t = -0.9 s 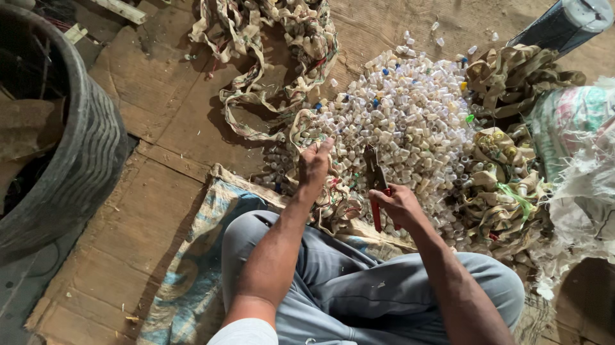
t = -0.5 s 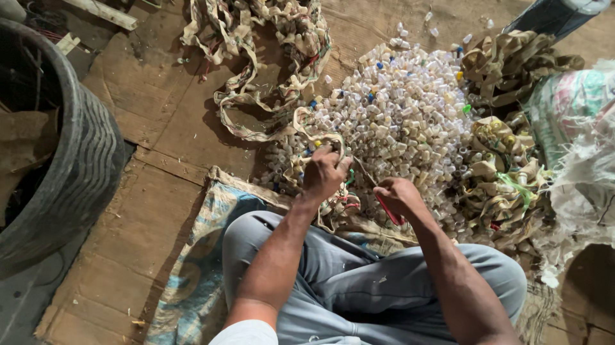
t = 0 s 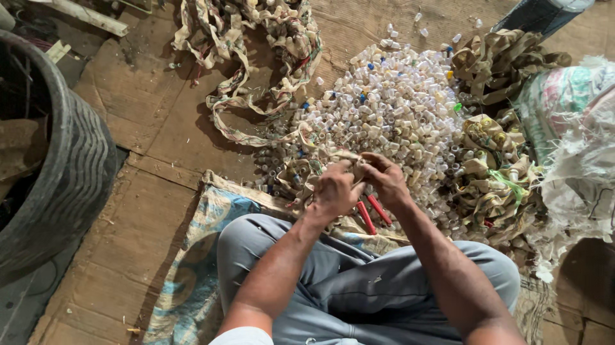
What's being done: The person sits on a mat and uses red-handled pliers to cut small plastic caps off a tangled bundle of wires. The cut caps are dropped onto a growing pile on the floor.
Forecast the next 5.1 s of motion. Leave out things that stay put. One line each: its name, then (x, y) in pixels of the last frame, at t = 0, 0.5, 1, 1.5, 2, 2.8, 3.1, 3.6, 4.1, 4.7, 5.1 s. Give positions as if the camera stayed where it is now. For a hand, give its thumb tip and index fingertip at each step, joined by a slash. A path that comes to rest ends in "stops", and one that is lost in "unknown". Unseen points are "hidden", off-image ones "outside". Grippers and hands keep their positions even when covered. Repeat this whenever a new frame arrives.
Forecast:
red-handled pliers: (366, 205) (366, 205) (366, 205) (366, 205) (366, 205) (370, 185) (364, 186) (362, 185) (363, 184) (378, 183) (377, 194)
tangled beige strip of wires with caps: (332, 153) (329, 151) (329, 151) (312, 149) (310, 151) (306, 148) (306, 149) (307, 149) (306, 148) (303, 143) (306, 149)
left hand: (360, 180)/(353, 179) (350, 171)/(347, 163) (353, 175)/(357, 155) (352, 176)/(353, 164) (347, 166)/(347, 162) (335, 150)/(335, 147) (339, 154)/(337, 149) (339, 158)/(340, 155) (341, 157)/(341, 153) (337, 157)/(334, 153) (337, 162)/(337, 160)
right hand: (365, 166)/(362, 155) (359, 179)/(355, 162) (360, 171)/(357, 166) (374, 156)/(368, 168) (365, 180)/(373, 180) (367, 197)/(371, 209) (362, 201)/(370, 204) (360, 200)/(374, 204) (360, 198)/(359, 201) (371, 191)/(376, 202) (372, 200)/(380, 209)

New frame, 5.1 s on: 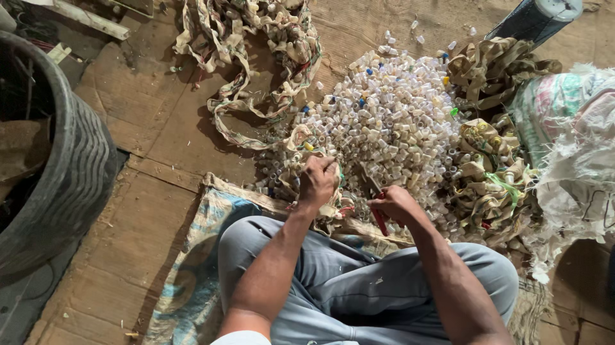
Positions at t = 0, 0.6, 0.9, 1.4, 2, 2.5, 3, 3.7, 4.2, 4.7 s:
red-handled pliers: (374, 195) (374, 215) (374, 215) (374, 215) (374, 215) (374, 215) (367, 198) (360, 188) stops
tangled beige strip of wires with caps: (304, 150) (323, 155) (330, 158) (329, 154) (325, 150) (318, 147) (314, 141) stops
left hand: (334, 164)/(334, 161) (341, 172)/(341, 158) (340, 166)/(344, 168) (346, 170)/(347, 170) (348, 174)/(337, 160) (333, 161)/(326, 155) (330, 158)/(318, 146) (323, 152)/(312, 140) (330, 158)/(318, 143) (330, 157)/(318, 143)
right hand: (369, 201)/(377, 210) (368, 170)/(360, 164) (374, 180)/(365, 169) (357, 183)/(358, 164) (365, 169)/(360, 169) (367, 186)/(371, 185) (360, 205)/(370, 211) (359, 204)/(365, 206) (357, 205)/(368, 207) (357, 203)/(352, 196)

